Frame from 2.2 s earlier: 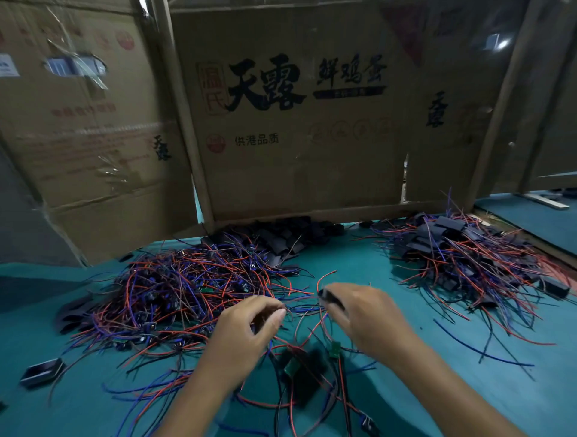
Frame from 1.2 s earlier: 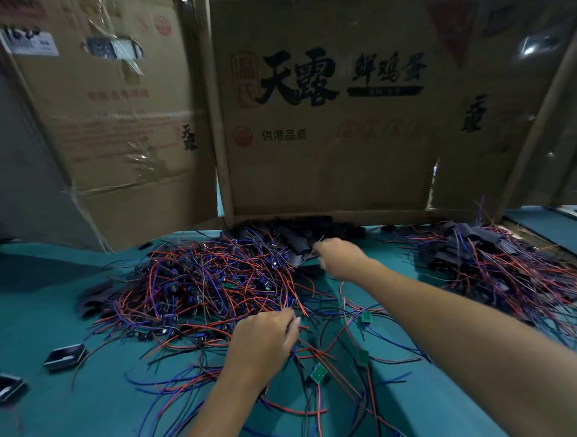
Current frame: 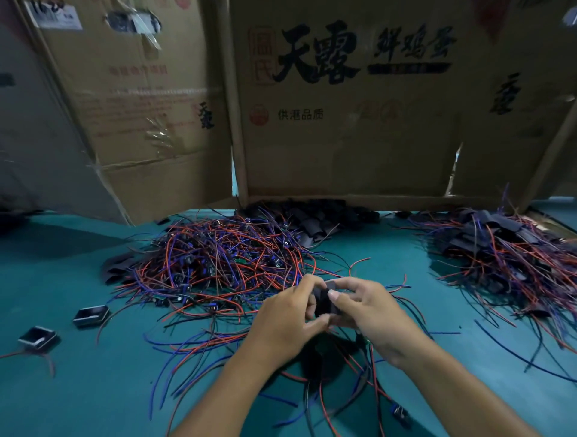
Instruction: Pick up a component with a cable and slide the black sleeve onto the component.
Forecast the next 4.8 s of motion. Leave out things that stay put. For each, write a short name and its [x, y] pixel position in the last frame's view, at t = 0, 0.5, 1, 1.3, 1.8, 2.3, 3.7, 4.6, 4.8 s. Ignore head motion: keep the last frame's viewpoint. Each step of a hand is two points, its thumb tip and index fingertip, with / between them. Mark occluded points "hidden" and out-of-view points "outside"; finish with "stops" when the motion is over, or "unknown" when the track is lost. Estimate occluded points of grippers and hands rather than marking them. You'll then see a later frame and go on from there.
black sleeve: [323, 301] [329, 290] [325, 301] [329, 297] [336, 282] [316, 306] [293, 326] [304, 311] [316, 295]
small circuit board with wires: hidden hidden hidden [240, 295] [243, 236] [267, 266] [233, 242] [245, 238] [284, 255]
left hand: [331, 315]/[326, 289] [266, 287]/[255, 291] [245, 297]/[236, 293] [259, 299]/[254, 288] [250, 238]/[253, 236] [266, 251]/[276, 252] [230, 231]/[234, 234] [257, 237]/[257, 238] [295, 257]/[295, 254]
right hand: [329, 294]/[320, 293] [330, 294]/[319, 288] [325, 304]/[318, 298] [329, 300]/[323, 294] [334, 291]/[327, 281] [311, 330]/[312, 309] [288, 341]/[287, 321] [296, 324]/[298, 312] [304, 309]/[310, 296]

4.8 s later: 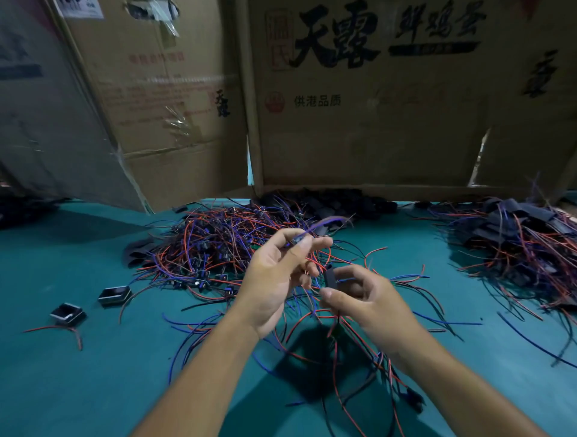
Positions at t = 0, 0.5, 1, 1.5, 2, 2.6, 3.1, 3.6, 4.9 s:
black sleeve: [330, 281] [346, 278] [349, 276] [349, 275] [350, 272] [344, 281] [340, 289] [460, 206] hidden
small circuit board with wires: [298, 240] [320, 274] [330, 274] [330, 273] [333, 269] hidden hidden hidden hidden
left hand: [310, 241]/[310, 239] [315, 271]/[316, 270] [326, 269]/[321, 270] [329, 266]/[323, 274] [331, 269]/[327, 271] [335, 279]/[333, 279] [342, 287]/[338, 288] [346, 283]/[335, 265] [333, 284]/[328, 277]
right hand: [318, 294]/[324, 282] [338, 293]/[337, 268] [343, 293]/[341, 264] [344, 292]/[339, 263] [345, 287]/[340, 260] [340, 289]/[333, 268] [343, 295]/[333, 282] [468, 211]/[469, 209] [336, 241]/[338, 246]

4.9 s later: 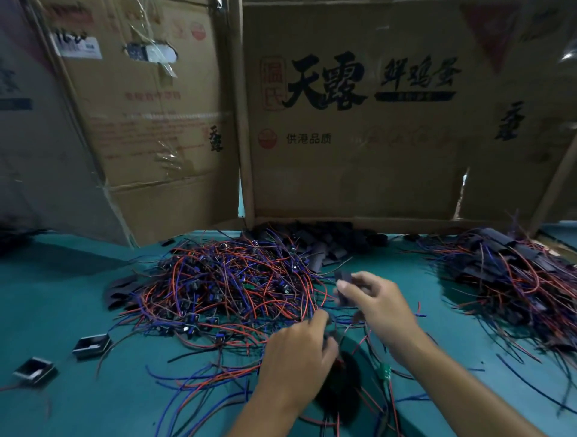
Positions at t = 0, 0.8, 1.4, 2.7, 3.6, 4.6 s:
black sleeve: [343, 287] [340, 321] [351, 309] [364, 297] [372, 300] [377, 297]
small circuit board with wires: hidden hidden [261, 250] [267, 360] [325, 362] [297, 329]
left hand: [334, 330]/[329, 321] [242, 278]/[245, 266] [268, 257]/[260, 270] [282, 340]/[277, 354] [328, 350]/[338, 354] [320, 316]/[326, 328]
right hand: [335, 282]/[337, 287] [337, 331]/[339, 301] [347, 320]/[351, 294] [354, 306]/[359, 285] [374, 297]/[351, 293] [374, 310]/[370, 283]

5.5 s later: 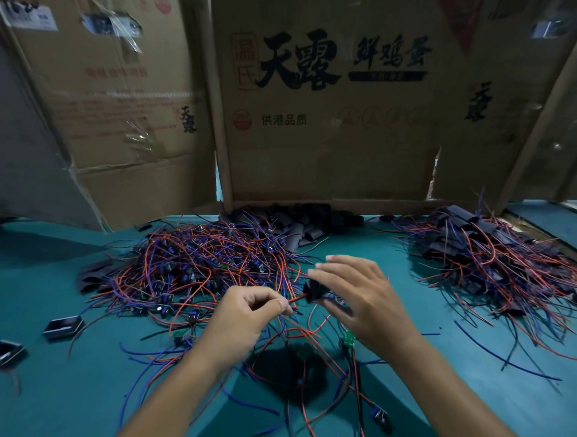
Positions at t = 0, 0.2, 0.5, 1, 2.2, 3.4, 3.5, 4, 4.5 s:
black sleeve: [317, 290] [299, 310] [298, 318] [307, 316] [302, 303] [294, 308] [291, 311] [340, 271] [365, 265]
small circuit board with wires: [261, 306] [259, 305] [268, 316] [269, 341] [282, 301] [278, 309] hidden hidden hidden
left hand: [283, 299]/[288, 313] [285, 300]/[280, 310] [275, 299]/[284, 299] [276, 346]/[269, 340] [281, 307]/[279, 303] [280, 309]/[274, 302] [285, 311]/[276, 304] [267, 287]/[273, 290] [263, 289]/[254, 313]
right hand: [317, 299]/[311, 272] [297, 321]/[295, 300] [291, 331]/[289, 305] [299, 326]/[296, 300] [297, 318]/[293, 289] [293, 323]/[287, 290] [296, 330]/[286, 298] [336, 276]/[330, 267] [414, 204]/[428, 196]

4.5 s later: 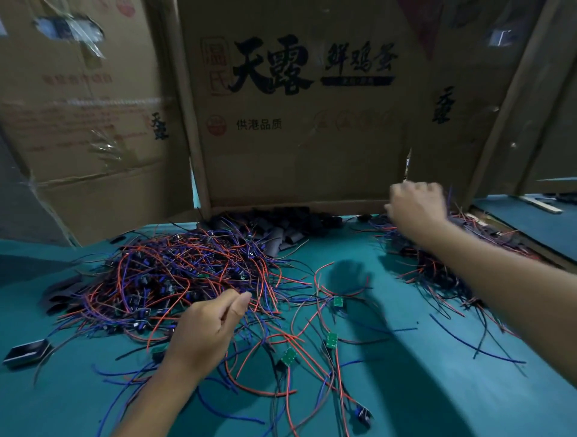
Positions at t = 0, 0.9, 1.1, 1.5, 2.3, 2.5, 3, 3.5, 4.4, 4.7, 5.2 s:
black sleeve: [344, 266] [385, 254] stops
black sleeve: hidden [292, 248] [325, 280] [317, 294] [306, 294] [306, 289] [270, 324] [293, 299] [285, 311] [317, 276] [307, 287]
small circuit board with wires: hidden hidden hidden hidden [165, 311] [196, 294] [215, 285] [238, 324] [223, 354] [208, 341] [210, 343]
left hand: [243, 297]/[236, 322] [254, 302]/[245, 321] [204, 275]/[194, 303] [166, 299]/[143, 322] [183, 315]/[175, 317] [190, 284]/[203, 282] [209, 275]/[225, 275] [248, 312]/[254, 329] [252, 308]/[261, 320] [232, 295]/[244, 308] [236, 297]/[246, 311]
right hand: [388, 203]/[401, 195] [293, 243]/[298, 249] [310, 272]/[318, 284] [301, 296]/[324, 302] [297, 298]/[322, 299] [299, 294]/[320, 298] [270, 338]/[253, 302] [297, 295]/[267, 287] [280, 315]/[274, 301] [305, 291]/[308, 269] [293, 303]/[294, 273]

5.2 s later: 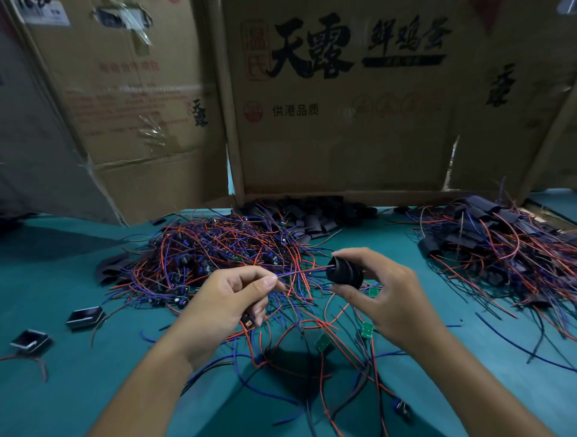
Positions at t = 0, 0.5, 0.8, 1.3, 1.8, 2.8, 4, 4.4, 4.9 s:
black sleeve: [345, 272] [311, 309] [324, 297] [339, 284] [342, 281] [372, 267] [369, 270] [370, 270] [347, 272]
small circuit board with wires: [248, 320] [270, 338] [274, 337] [281, 318] [277, 293] [312, 369] stops
small circuit board with wires: hidden hidden hidden hidden hidden hidden [284, 177] [266, 171] [306, 291]
left hand: [275, 277]/[283, 292] [297, 295]/[294, 311] [304, 324]/[293, 302] [293, 292]/[300, 300] [283, 299]/[287, 285] [270, 259]/[273, 248] [282, 184]/[287, 182] [272, 184]/[274, 170] [311, 303]/[314, 285]
right hand: [331, 287]/[332, 257] [301, 325]/[296, 295] [307, 307]/[307, 282] [319, 294]/[323, 272] [323, 289]/[327, 271] [356, 271]/[366, 254] [352, 274]/[361, 260] [352, 273]/[360, 260] [346, 272]/[321, 256]

